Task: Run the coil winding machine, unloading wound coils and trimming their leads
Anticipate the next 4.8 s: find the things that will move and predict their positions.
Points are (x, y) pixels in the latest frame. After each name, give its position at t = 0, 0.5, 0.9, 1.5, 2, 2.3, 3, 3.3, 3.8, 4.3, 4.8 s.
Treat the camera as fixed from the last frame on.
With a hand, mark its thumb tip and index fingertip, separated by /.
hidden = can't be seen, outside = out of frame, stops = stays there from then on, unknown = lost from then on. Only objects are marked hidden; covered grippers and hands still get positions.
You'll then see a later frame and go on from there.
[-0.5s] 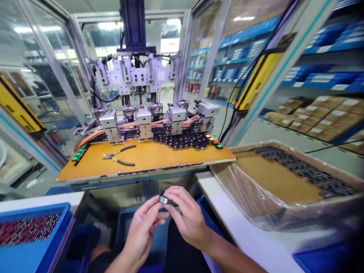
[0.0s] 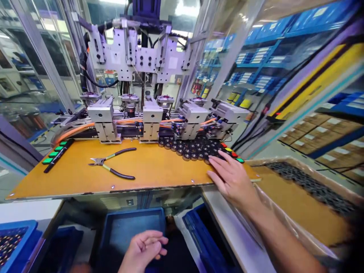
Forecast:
wire cutters with black and green handles: (111, 163) (111, 163) (113, 161) (104, 128) (118, 64) (102, 53) (101, 72) (99, 71) (104, 65) (147, 75) (143, 70)
left hand: (160, 242)/(162, 236) (138, 219)/(143, 218) (97, 180)/(111, 185) (78, 94)/(112, 106) (107, 156)/(104, 164) (106, 161)/(106, 161) (108, 165)/(109, 163) (108, 164)/(108, 163) (105, 162)/(107, 162) stops
right hand: (210, 174)/(208, 161) (115, 182)/(114, 152) (113, 166)/(115, 157) (110, 103)/(84, 144) (121, 48)/(115, 69) (91, 44)/(96, 60) (87, 73)/(94, 75) (83, 69)/(95, 76) (92, 63)/(94, 70) (136, 67)/(145, 76) (131, 71)/(139, 73)

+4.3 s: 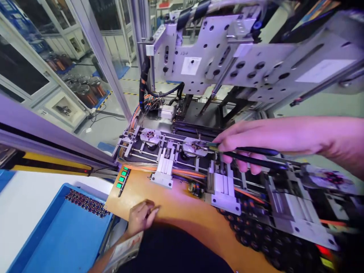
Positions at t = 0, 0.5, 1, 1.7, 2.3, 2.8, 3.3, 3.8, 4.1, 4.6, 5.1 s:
wire cutters with black and green handles: (234, 152) (232, 153) (337, 166) (353, 179) outside outside outside outside outside (191, 217) (194, 221)
right hand: (220, 133)/(230, 156) (209, 152)/(222, 162) (328, 169)/(315, 173) (325, 180)/(323, 183) (350, 181)/(309, 176) outside outside outside outside (197, 227)/(191, 220) (247, 244)/(235, 228)

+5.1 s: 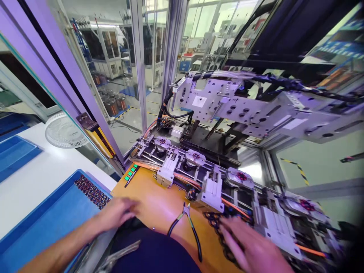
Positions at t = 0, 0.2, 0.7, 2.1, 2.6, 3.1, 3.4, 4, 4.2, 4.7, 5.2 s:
wound copper coil: (163, 141) (163, 141) (164, 139) (149, 192) stops
wound copper coil: (196, 156) (196, 156) (195, 152) (156, 196) stops
wound copper coil: (241, 176) (241, 176) (241, 176) (241, 176) (246, 175) (213, 180) (137, 208) (144, 196) stops
wound copper coil: (306, 205) (306, 205) (306, 205) (306, 205) (308, 200) (308, 224) (163, 224) (151, 200) stops
unwound black-capped stator core: hidden hidden hidden hidden hidden hidden hidden (229, 254) (226, 251) (190, 231) (165, 140)
left hand: (136, 208)/(140, 200) (157, 153)/(159, 145) (161, 147)/(163, 144) (230, 182)/(231, 172) (249, 187)/(248, 178) (217, 198)/(215, 194) (141, 211)/(139, 211) (141, 210)/(143, 204) (165, 217)/(168, 209) (190, 243)/(196, 224) (146, 195)/(143, 180)
right hand: (225, 229)/(218, 220) (203, 166)/(200, 159) (196, 159)/(194, 156) (307, 206)/(309, 200) (319, 192)/(325, 203) (290, 243)/(278, 233) (163, 225)/(161, 227) (227, 254)/(227, 250) (222, 256)/(219, 252) (193, 239)/(188, 235) (166, 143)/(165, 145)

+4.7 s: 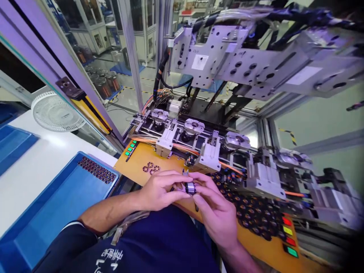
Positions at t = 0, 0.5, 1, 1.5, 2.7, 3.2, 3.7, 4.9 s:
unwound black-capped stator core: (191, 187) (163, 111) stops
unwound black-capped stator core: hidden hidden hidden hidden (210, 194) (189, 171) (196, 122) hidden
left hand: (190, 197)/(196, 181) (148, 167)/(144, 154) (153, 170)/(150, 156) (150, 166)/(147, 153) (191, 191)/(198, 178) (183, 183)/(183, 167) (145, 165)/(142, 156) (194, 138)/(197, 128)
right hand: (193, 194)/(189, 191) (164, 114)/(163, 116) (162, 113)/(160, 116) (168, 117)/(161, 119) (212, 200)/(208, 196) (196, 171)/(190, 171) (199, 124)/(194, 127) (239, 189)/(239, 174)

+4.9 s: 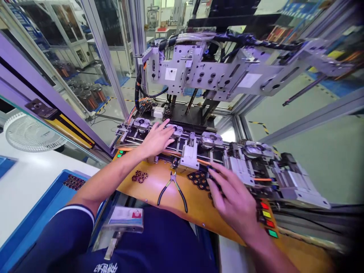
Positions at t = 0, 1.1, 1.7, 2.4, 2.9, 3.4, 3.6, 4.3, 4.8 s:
unwound black-capped stator core: (209, 174) (179, 199) (222, 134) (214, 137) stops
unwound black-capped stator core: hidden hidden hidden hidden hidden (236, 214) (229, 219) (198, 198) (269, 142)
left hand: (172, 142)/(174, 133) (184, 210)/(185, 192) (147, 180)/(147, 172) (146, 177)/(146, 170) (153, 186)/(155, 180) (161, 195)/(162, 189) (192, 211)/(194, 203) (194, 203)/(201, 190) (129, 183)/(123, 173)
right hand: (212, 184)/(208, 170) (183, 207)/(179, 202) (225, 136)/(220, 138) (227, 142)/(213, 138) (228, 145)/(214, 138) (236, 221)/(230, 218) (233, 226)/(228, 221) (202, 200)/(198, 198) (277, 145)/(267, 147)

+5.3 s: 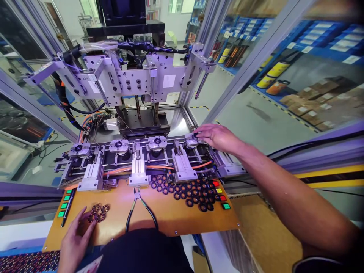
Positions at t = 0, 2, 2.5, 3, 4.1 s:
wound copper coil: (91, 218) (74, 231) (75, 242) outside outside

